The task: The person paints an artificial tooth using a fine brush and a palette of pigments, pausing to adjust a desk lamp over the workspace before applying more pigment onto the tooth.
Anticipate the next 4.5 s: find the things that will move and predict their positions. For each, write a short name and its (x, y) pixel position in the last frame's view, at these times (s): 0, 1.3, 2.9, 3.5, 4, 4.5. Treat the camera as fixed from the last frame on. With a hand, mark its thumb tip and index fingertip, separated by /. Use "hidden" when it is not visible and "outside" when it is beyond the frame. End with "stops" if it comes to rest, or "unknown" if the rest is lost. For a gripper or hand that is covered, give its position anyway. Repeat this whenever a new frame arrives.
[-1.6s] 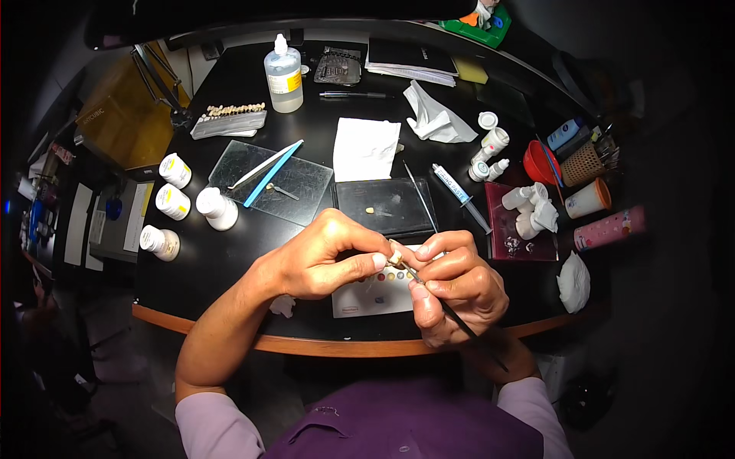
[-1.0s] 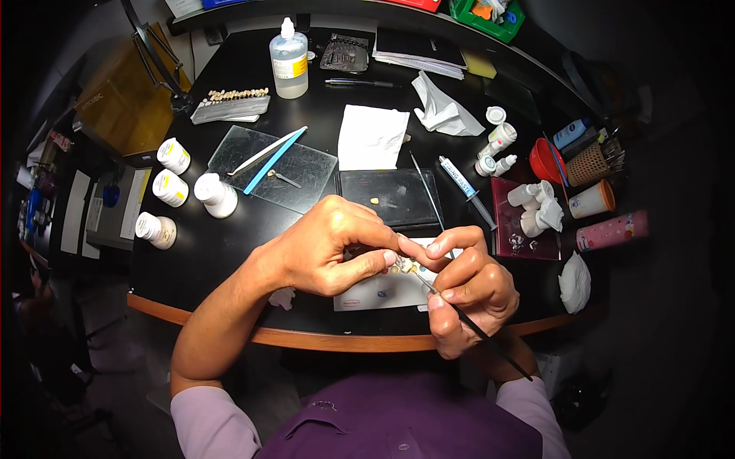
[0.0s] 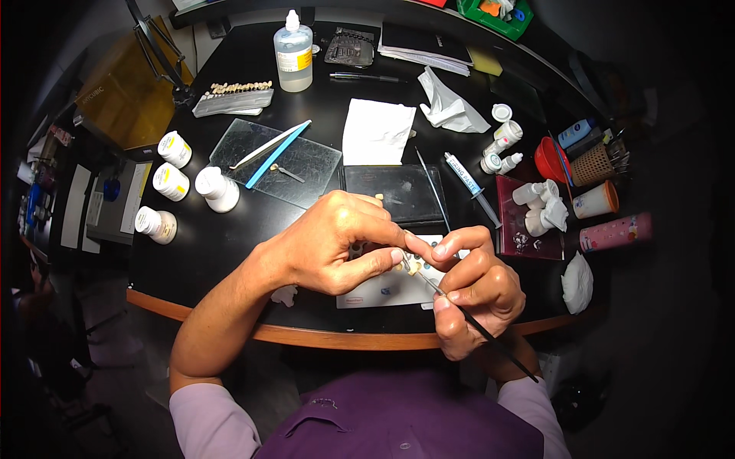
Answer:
artificial tooth crown: (413, 269) (409, 284) (407, 286) (402, 291) stops
left hand: (398, 260)/(421, 244) (385, 268)/(416, 251) (377, 266)/(409, 254) stops
right hand: (433, 292)/(457, 293) (439, 301)/(458, 306) (439, 302)/(455, 306) stops

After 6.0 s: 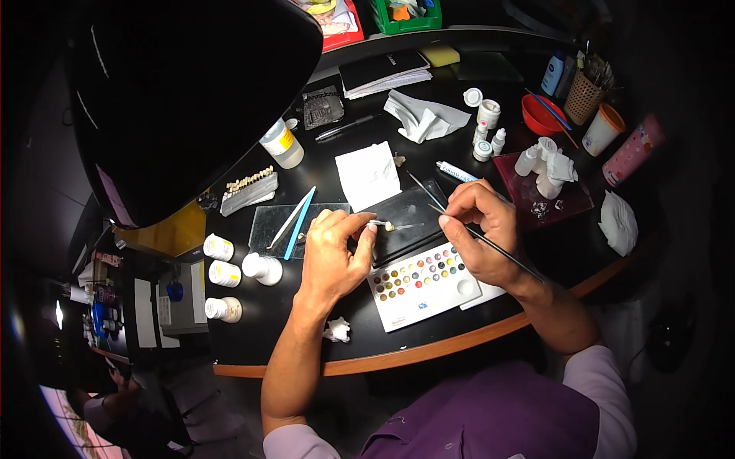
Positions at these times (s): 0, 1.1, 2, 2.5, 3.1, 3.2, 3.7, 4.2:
fine black paintbrush: (475, 234) (415, 234) (448, 228) (444, 224) (443, 224) (445, 222) (432, 202) (429, 179)
artificial tooth crown: (389, 226) (368, 211) (382, 212) (374, 203) (375, 208) (376, 206) (359, 189) (361, 176)
metal locking tweezers: (371, 224) (350, 216) (364, 213) (357, 209) (360, 214) (362, 213) (344, 193) (345, 181)
tooth shade guide tab: (403, 226) hidden (399, 220) (392, 212) (389, 214) (391, 213) (384, 191) (380, 177)
left hand: (369, 224)/(369, 214) (352, 214)/(347, 213) (363, 213)/(363, 203) (360, 210)/(358, 202) (361, 215)/(359, 207) (361, 214)/(357, 205) (344, 193)/(342, 184) (345, 179)/(339, 168)
right hand: (444, 216)/(448, 212) (399, 223)/(401, 217) (404, 215)/(421, 213) (399, 209)/(418, 206) (396, 211)/(415, 208) (396, 210)/(415, 207) (394, 179)/(417, 181) (384, 170)/(407, 173)

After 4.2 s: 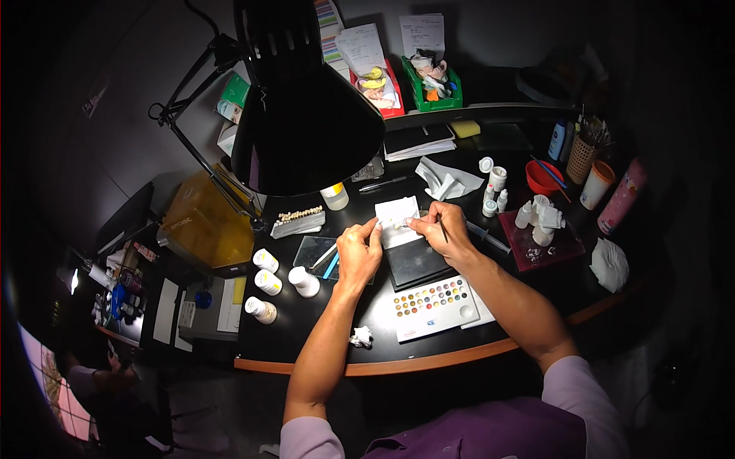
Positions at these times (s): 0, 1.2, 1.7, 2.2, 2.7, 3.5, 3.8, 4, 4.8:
fine black paintbrush: (443, 229) (477, 255) (437, 306) (437, 308) (436, 309) (453, 296) (447, 301) stops
artificial tooth crown: (390, 223) (402, 244) (413, 250) (415, 252) (416, 252) (400, 273) stops
metal locking tweezers: (378, 225) (386, 244) (397, 250) (400, 251) (400, 251) hidden hidden hidden hidden
tooth shade guide tab: (405, 225) (420, 258) stops
left hand: (378, 223)/(374, 214) (387, 244)/(388, 235) (397, 253)/(397, 243) (399, 250)/(401, 239) (400, 251)/(401, 242) (400, 273)/(422, 272) stops
right hand: (409, 220)/(427, 223) (449, 227)/(445, 222) (416, 295)/(415, 288) (412, 297)/(417, 292) (414, 294)/(417, 292) (430, 284)/(432, 274) (421, 287)/(430, 283) stops

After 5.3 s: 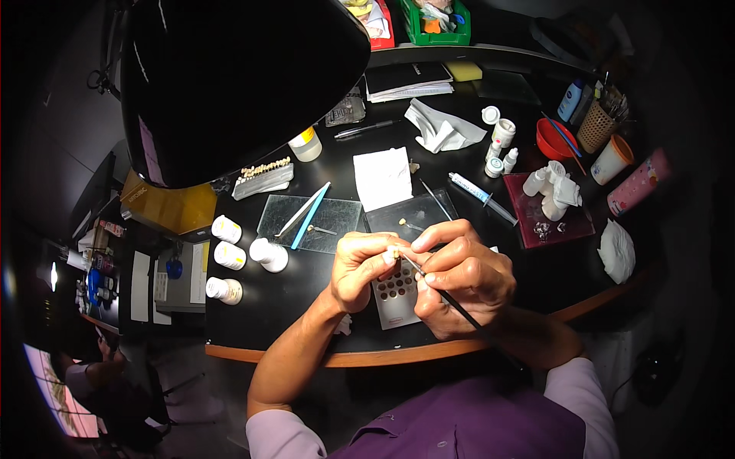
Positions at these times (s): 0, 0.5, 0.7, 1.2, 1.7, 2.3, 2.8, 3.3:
fine black paintbrush: (455, 304) (450, 303) (449, 303) (454, 304) (496, 275) (468, 248) (445, 218) (443, 221)
artificial tooth crown: (393, 251) (391, 251) (391, 250) (392, 250) (328, 198) (335, 190) (347, 190) (350, 193)
metal locking tweezers: hidden hidden hidden hidden (329, 208) (334, 198) (342, 198) (345, 200)
left hand: (391, 254)/(418, 248) (392, 252)/(417, 250) (391, 252)/(416, 249) (389, 248)/(415, 249) (329, 205)/(362, 201) (331, 199)/(360, 199) (337, 198)/(367, 196) (339, 201)/(367, 200)
right hand: (420, 277)/(436, 280) (419, 278)/(429, 280) (417, 277)/(424, 278) (418, 287)/(431, 281) (479, 257)/(477, 254) (459, 217)/(453, 214) (437, 189)/(428, 186) (436, 189)/(431, 189)

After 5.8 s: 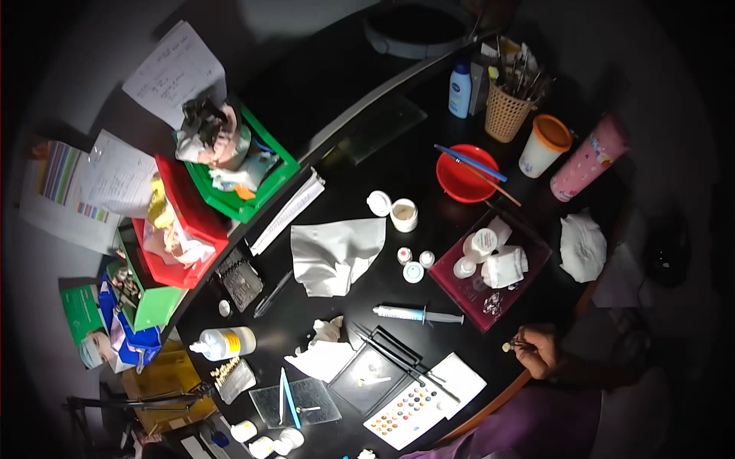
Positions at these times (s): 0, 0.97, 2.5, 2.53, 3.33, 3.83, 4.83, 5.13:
fine black paintbrush: (407, 368) (407, 368) (394, 353) (392, 351) (391, 346) (379, 372) (467, 427) (468, 425)
artificial tooth crown: (506, 347) (470, 355) (319, 388) (320, 387) (326, 400) stops
metal locking tweezers: (525, 347) (482, 370) (312, 403) (311, 402) (317, 410) stops
left hand: (343, 351)/(345, 349) (399, 434)/(395, 432) (311, 409)/(308, 397) (312, 409)/(308, 397) (317, 413)/(313, 404) (319, 411)/(315, 401) (323, 408)/(321, 400) (324, 408)/(322, 399)
right hand: (521, 348)/(521, 346) (493, 379)/(478, 383) (404, 339)/(396, 347) (401, 335)/(393, 344) (385, 328)/(375, 336) (384, 351)/(373, 363) (436, 423)/(435, 424) (437, 423)/(438, 424)

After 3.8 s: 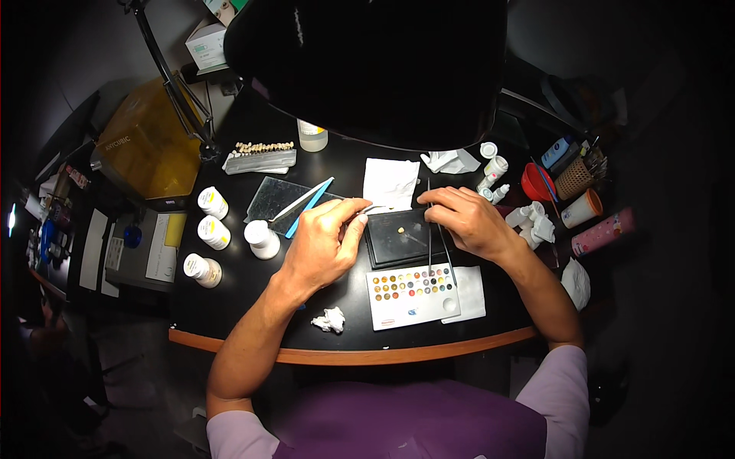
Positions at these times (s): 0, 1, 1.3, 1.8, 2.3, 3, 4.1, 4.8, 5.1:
fine black paintbrush: (430, 227) (455, 341) (454, 343) (452, 345) (461, 335) (455, 287) (428, 322) stops
artificial tooth crown: (388, 208) (377, 216) (374, 217) (374, 221) (372, 213) (371, 252) (363, 279) stops
left hand: (361, 212)/(369, 200) (360, 218)/(369, 207) (360, 218)/(369, 209) (360, 222)/(369, 211) (363, 219)/(370, 213) (362, 244)/(393, 242) (359, 271)/(391, 269) (365, 270)/(393, 268) (367, 270)/(394, 268)
right hand: (443, 217)/(434, 215) (428, 321)/(431, 319) (427, 324)/(432, 321) (424, 325)/(429, 322) (432, 317)/(433, 313) (412, 267)/(419, 257) (396, 302)/(412, 300) stops

